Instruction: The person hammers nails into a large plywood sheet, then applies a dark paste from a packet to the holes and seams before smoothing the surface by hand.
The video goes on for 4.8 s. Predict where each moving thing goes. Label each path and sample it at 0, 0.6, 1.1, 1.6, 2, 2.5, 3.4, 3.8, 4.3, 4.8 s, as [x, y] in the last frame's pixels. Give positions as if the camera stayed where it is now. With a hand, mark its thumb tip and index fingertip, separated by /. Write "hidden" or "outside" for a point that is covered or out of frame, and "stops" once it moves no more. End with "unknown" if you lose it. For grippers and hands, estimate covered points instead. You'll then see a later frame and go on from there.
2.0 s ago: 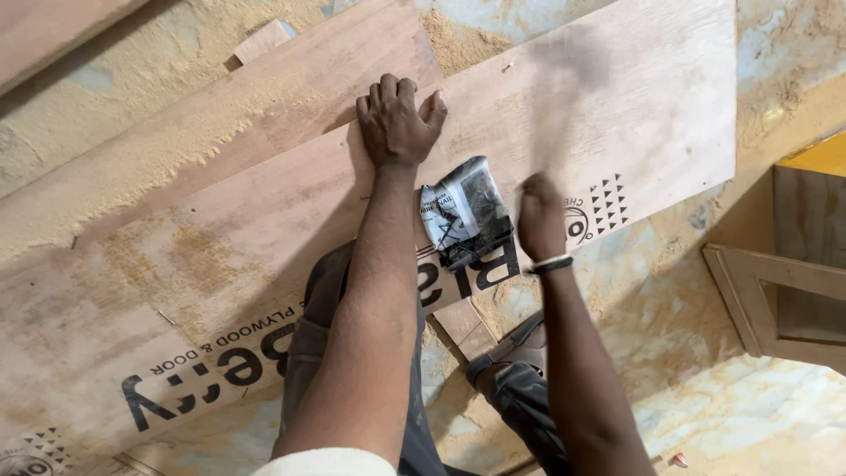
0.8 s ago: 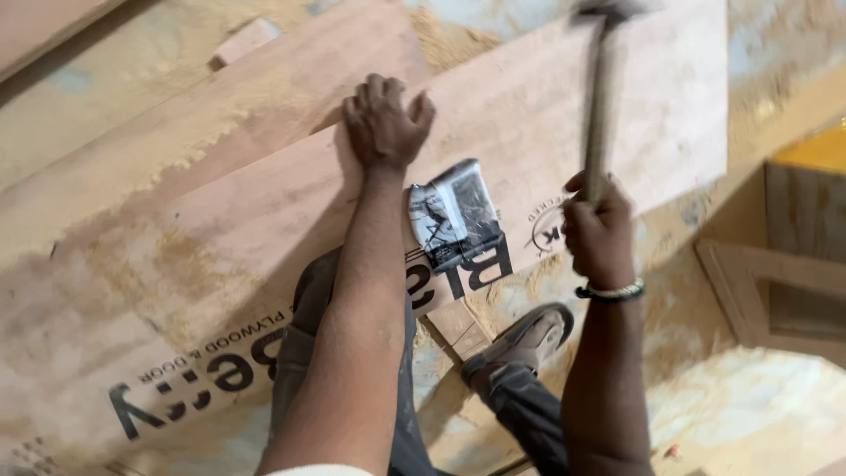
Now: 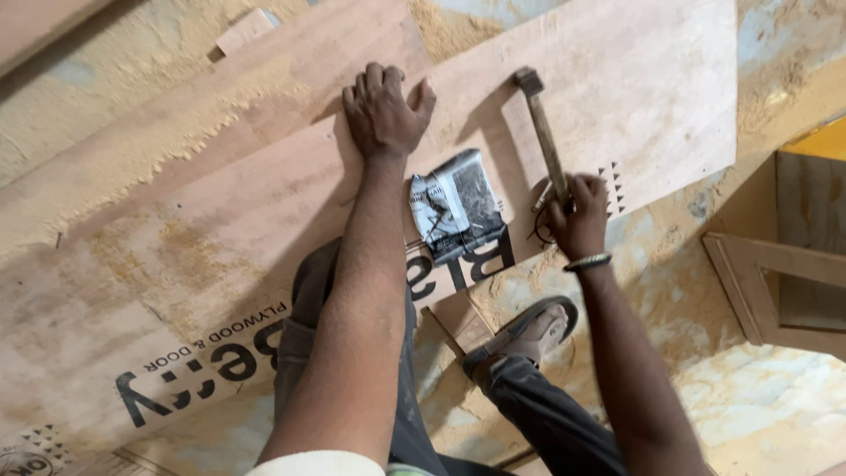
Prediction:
wooden-handled hammer: [546, 139] [546, 159] [549, 139] [544, 133] [549, 136] [548, 157] [643, 142] [655, 125] [642, 113] [660, 75]
small metal nail: hidden hidden hidden [392, 248] [404, 245] [351, 184] [585, 104] [633, 49] outside outside
right hand: [551, 195]/[562, 180] [548, 225]/[574, 176] [540, 222]/[569, 177] [543, 209]/[563, 178] [547, 209]/[567, 180] [553, 220]/[568, 193] [605, 203]/[612, 190] [614, 173]/[618, 166] [610, 170]/[615, 158] [637, 150]/[669, 105]

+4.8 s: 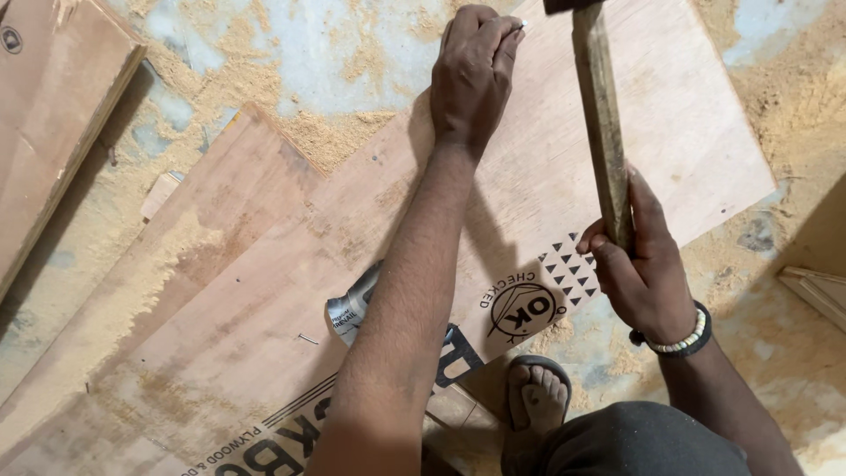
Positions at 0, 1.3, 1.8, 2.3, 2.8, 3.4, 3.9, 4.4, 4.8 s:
wooden-handled hammer: [601, 119] [577, 91] [562, 50] [574, 46] [561, 57] [548, 47] [584, 12] [581, 19] [606, 59]
small metal nail: [520, 26] [494, 151] [494, 151] [494, 151] hidden hidden hidden hidden hidden
left hand: [516, 33]/[512, 29] [551, 203]/[489, 137] [556, 223]/[492, 151] [559, 220]/[492, 149] [559, 217]/[497, 147] [568, 254]/[499, 164] [562, 246]/[497, 159] [559, 248]/[500, 159] [508, 273]/[480, 205]
right hand: [605, 236]/[629, 162] [587, 186]/[578, 169] [589, 122]/[574, 129] [606, 116]/[589, 122] [598, 124]/[589, 129] [609, 121]/[602, 126] [626, 100]/[625, 102] [618, 91]/[618, 118] [627, 138]/[631, 140]

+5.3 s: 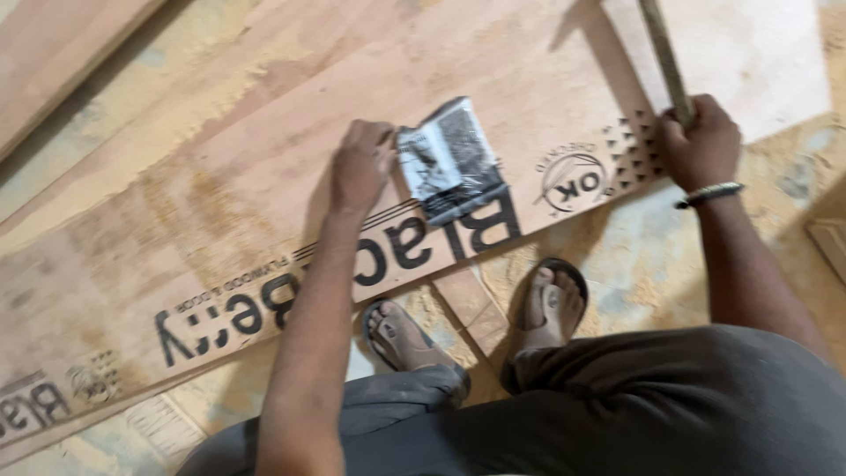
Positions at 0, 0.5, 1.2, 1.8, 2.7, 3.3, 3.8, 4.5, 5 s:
wooden-handled hammer: [664, 53] [686, 25] outside outside outside outside outside outside outside
small metal nail: hidden hidden [321, 101] outside outside outside stops
left hand: [394, 153]/[393, 131] [376, 154]/[375, 149] [320, 113]/[324, 101] outside outside outside [564, 113]/[544, 44] [548, 128]/[531, 62] [562, 119]/[544, 54]
right hand: [677, 123]/[680, 120] [622, 114]/[626, 111] [682, 88]/[677, 82] [694, 51]/[682, 60] outside [681, 47]/[685, 42] [662, 34]/[661, 30] outside outside

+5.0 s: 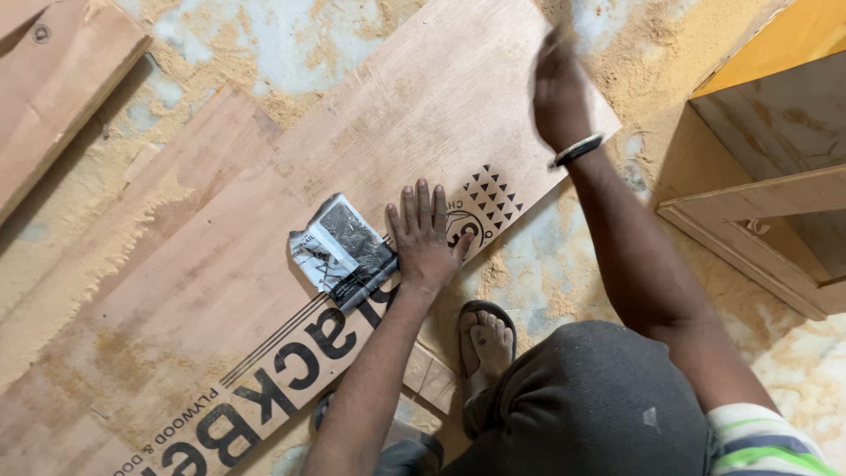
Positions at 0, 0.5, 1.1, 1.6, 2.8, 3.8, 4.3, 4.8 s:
wooden-handled hammer: [562, 20] outside [461, 86] outside hidden [544, 15] outside [550, 54]
left hand: [470, 237]/[436, 190] [470, 236]/[436, 187] [472, 221]/[433, 180] [479, 253]/[468, 189] [486, 250]/[472, 187] [491, 248]/[473, 182] [489, 244]/[474, 177] [484, 245]/[460, 202]
right hand: [549, 44]/[551, 20] outside/[595, 28] [485, 147]/[479, 143] outside outside [566, 81]/[565, 90] [561, 39]/[559, 46] [563, 129]/[564, 134]

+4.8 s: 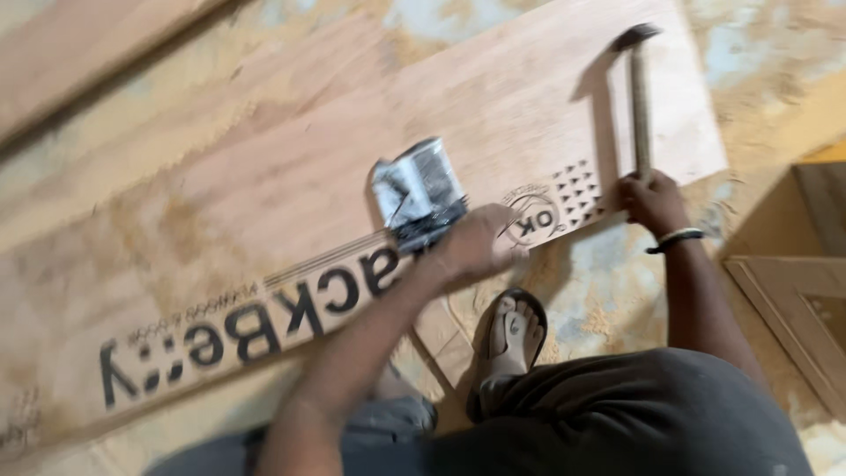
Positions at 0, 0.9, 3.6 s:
wooden-handled hammer: [640, 106] [642, 133] hidden
plastic packet of nails: [420, 193] [479, 221] hidden
large printed plywood sheet: [245, 245] [245, 245] [169, 348]
left hand: [523, 256]/[511, 210] [467, 238]/[435, 211] [315, 202]/[274, 186]

